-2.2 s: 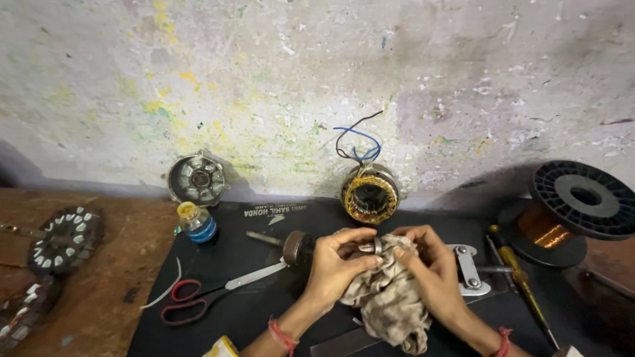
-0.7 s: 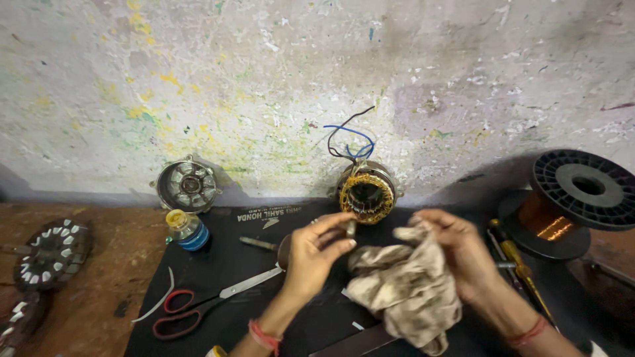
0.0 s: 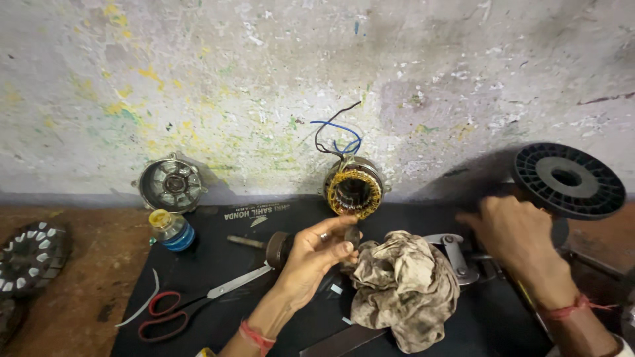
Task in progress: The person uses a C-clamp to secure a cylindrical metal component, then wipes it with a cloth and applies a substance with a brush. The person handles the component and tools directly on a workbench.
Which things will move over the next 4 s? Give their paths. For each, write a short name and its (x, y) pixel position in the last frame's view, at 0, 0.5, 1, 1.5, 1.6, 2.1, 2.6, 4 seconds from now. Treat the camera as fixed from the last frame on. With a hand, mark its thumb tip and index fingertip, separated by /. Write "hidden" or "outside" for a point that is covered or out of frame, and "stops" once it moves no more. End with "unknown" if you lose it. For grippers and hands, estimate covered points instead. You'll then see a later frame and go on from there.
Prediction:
stained beige cloth: (405, 288) (405, 288) (405, 288) (405, 288) (413, 297) (444, 289) (492, 248) (473, 241)
small round metal bearing: (352, 236) (357, 238) (348, 253) hidden hidden hidden (349, 268) (366, 258)
yellow-handled screwdriver: (511, 272) (513, 277) (515, 279) (545, 210) (545, 221) (628, 197) outside (473, 281)
left hand: (352, 247)/(356, 220) (350, 246)/(357, 224) (356, 268)/(354, 238) (352, 280)/(359, 238) (367, 291)/(370, 241) (422, 286)/(429, 257) (473, 269)/(475, 204) (360, 264)/(368, 244)
right hand: (461, 220)/(493, 221) (480, 242)/(507, 228) (481, 244)/(514, 245) (537, 209)/(542, 195) (530, 216)/(539, 198) (559, 181)/(562, 177) outside (418, 260)/(408, 259)

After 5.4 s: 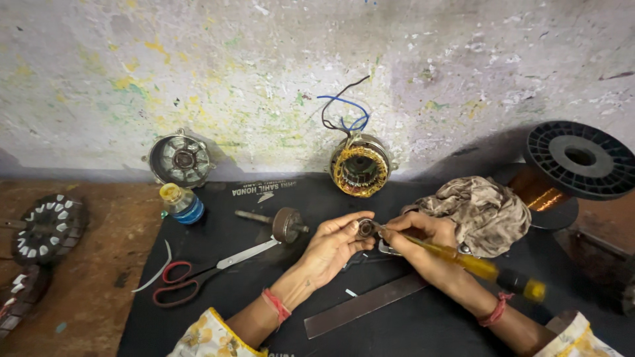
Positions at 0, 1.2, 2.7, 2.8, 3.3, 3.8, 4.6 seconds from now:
yellow-handled screwdriver: (463, 262) (466, 248) (483, 278) (480, 287) (565, 247) (582, 257) (473, 262)
left hand: (355, 223)/(371, 216) (353, 222)/(367, 217) (432, 254)/(429, 236) (433, 252)/(425, 241) (433, 256)/(423, 243) (431, 257)/(430, 239) (346, 226)/(363, 218)
right hand: (389, 234)/(389, 230) (394, 233)/(391, 230) (450, 242)/(448, 228) (451, 247)/(447, 235) (480, 233)/(483, 225) (517, 240)/(522, 242) (402, 238)/(406, 236)

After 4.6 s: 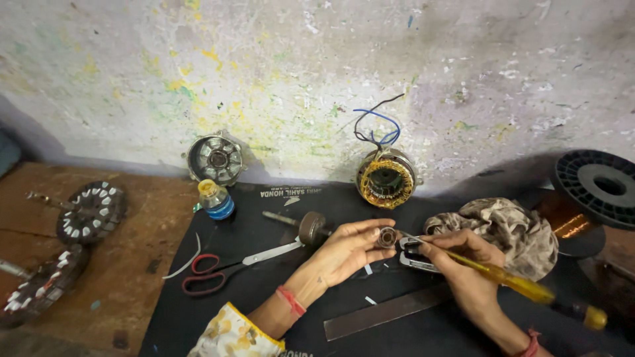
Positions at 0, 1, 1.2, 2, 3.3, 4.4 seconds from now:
small round metal bearing: (387, 237) (386, 237) (383, 235) (387, 238) (389, 241) (382, 264)
yellow-handled screwdriver: (501, 276) (484, 284) (493, 264) (492, 287) (477, 255) (493, 286)
left hand: (374, 231)/(391, 225) (375, 230)/(390, 226) (372, 225)/(388, 222) (376, 229)/(391, 225) (377, 228)/(399, 233) (330, 241)/(325, 182)
right hand: (430, 247)/(434, 245) (417, 247)/(418, 240) (417, 249)/(420, 247) (420, 255)/(427, 254) (418, 250)/(419, 252) (420, 250)/(428, 248)

